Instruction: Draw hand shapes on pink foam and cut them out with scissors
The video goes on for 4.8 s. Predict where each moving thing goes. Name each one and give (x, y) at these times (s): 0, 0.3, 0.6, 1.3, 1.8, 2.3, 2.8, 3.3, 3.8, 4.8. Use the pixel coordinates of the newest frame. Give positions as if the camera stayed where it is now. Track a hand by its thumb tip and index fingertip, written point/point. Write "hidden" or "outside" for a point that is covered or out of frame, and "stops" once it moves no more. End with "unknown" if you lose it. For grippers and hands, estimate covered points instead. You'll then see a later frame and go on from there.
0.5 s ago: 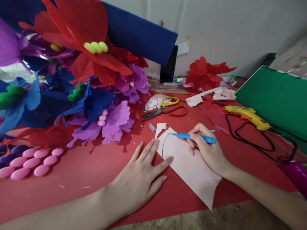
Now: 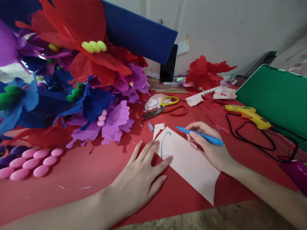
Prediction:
blue marker pen: (200, 135) (191, 139) (192, 140) (198, 141) (200, 142) (207, 146) (199, 147) (208, 140) (200, 142) (204, 139)
pale pink foam sheet: (189, 163) (189, 163) (189, 163) (189, 163) (189, 163) (189, 163) (189, 163) (189, 163) (182, 156) (181, 156)
left hand: (165, 174)/(173, 158) (164, 173)/(172, 159) (163, 174)/(172, 159) (164, 174)/(173, 159) (164, 174)/(172, 159) (164, 174)/(172, 158) (164, 173)/(172, 158) (165, 175)/(172, 159) (165, 175)/(166, 153) (167, 182)/(177, 168)
right hand: (189, 133)/(187, 131) (183, 137)/(187, 139) (182, 137)/(186, 140) (187, 137)/(193, 141) (189, 138)/(195, 143) (196, 140)/(201, 145) (188, 143)/(195, 148) (198, 137)/(204, 141) (190, 137)/(199, 142) (190, 136)/(184, 135)

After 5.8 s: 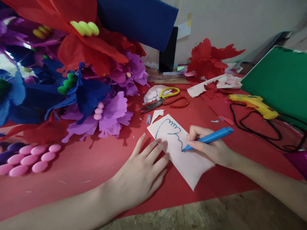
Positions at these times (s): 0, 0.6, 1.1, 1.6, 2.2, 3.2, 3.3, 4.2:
blue marker pen: (208, 139) (211, 140) (209, 142) (211, 139) (204, 141) (196, 142) (195, 142) (199, 146)
pale pink foam sheet: (180, 149) (180, 149) (180, 149) (180, 149) (180, 149) (191, 164) stops
right hand: (188, 143)/(197, 147) (191, 144)/(202, 149) (189, 149)/(199, 151) (192, 145)/(201, 149) (184, 144)/(192, 147) (177, 144)/(184, 146) (177, 146)/(184, 148) (180, 150)/(190, 154)

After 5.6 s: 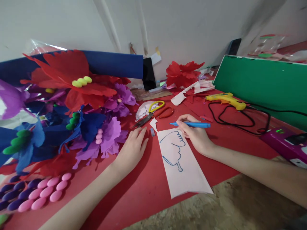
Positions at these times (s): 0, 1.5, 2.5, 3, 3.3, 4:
blue marker pen: (191, 125) (189, 130) (178, 152) (180, 155) (180, 141) (174, 142)
small translucent blue marker cap: (153, 132) (149, 140) (152, 141) hidden hidden hidden
left hand: (145, 139)/(147, 131) (149, 142)/(154, 142) (153, 141)/(159, 126) (156, 143)/(163, 132) (157, 143)/(163, 134) (170, 154)/(168, 143)
right hand: (177, 122)/(180, 124) (179, 126)/(179, 129) (173, 152)/(168, 150) (173, 152)/(171, 154) (174, 141)/(173, 142) (170, 139)/(175, 146)

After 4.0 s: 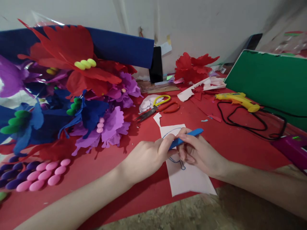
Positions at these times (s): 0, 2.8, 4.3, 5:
blue marker pen: (185, 137) (131, 125) stops
pale pink foam sheet: (184, 162) (192, 157) (170, 130) (171, 142)
left hand: (176, 150)/(174, 139) (165, 135)/(163, 139) (161, 128)/(166, 120) (162, 147)/(165, 152)

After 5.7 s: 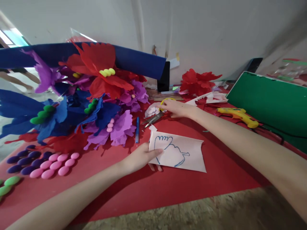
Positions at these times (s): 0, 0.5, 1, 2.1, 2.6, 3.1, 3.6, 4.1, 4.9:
pale pink foam sheet: (176, 151) (158, 108) (164, 112) (148, 99) (152, 100) (156, 102) (154, 100) (153, 98) (154, 106)
scissors with red and yellow handles: (162, 114) (203, 100) (206, 114) (187, 131) (190, 129) (191, 129) (187, 128) (187, 129) (183, 135)
left hand: (165, 152)/(167, 160) (151, 123)/(155, 125) (167, 128)/(169, 123) (154, 110)/(153, 112) unknown
right hand: (170, 116)/(156, 111) (186, 102)/(181, 101) (180, 114)/(180, 111) (173, 131)/(175, 147) (176, 130)/(182, 148) (175, 130)/(186, 146) (182, 147)/(183, 146) (174, 138)/(179, 144) (171, 146)/(172, 155)

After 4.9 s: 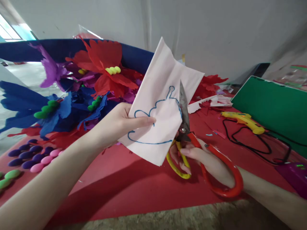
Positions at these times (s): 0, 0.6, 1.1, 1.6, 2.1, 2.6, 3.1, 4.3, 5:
pale pink foam sheet: (160, 106) (163, 104) (149, 119) (148, 121) (146, 120) (156, 118) (151, 118) (146, 135) (146, 134)
scissors with red and yellow handles: (190, 137) (194, 137) (192, 138) (190, 140) (189, 141) (191, 139) (189, 141) (189, 145) (189, 144)
left hand: (156, 121)/(149, 129) (155, 123)/(150, 130) (140, 131)/(123, 137) (139, 135)/(120, 136) (137, 134)/(130, 137) (149, 136)/(147, 138) (140, 134)/(130, 139) (140, 145)/(135, 149) (137, 141)/(138, 147)
right hand: (176, 148)/(176, 157) (177, 138)/(187, 159) (183, 148)/(188, 152) (177, 149)/(189, 157) (180, 152)/(187, 162) (174, 144)/(170, 152) (174, 146)/(172, 154) (184, 151)/(189, 158) (182, 150)/(184, 153)

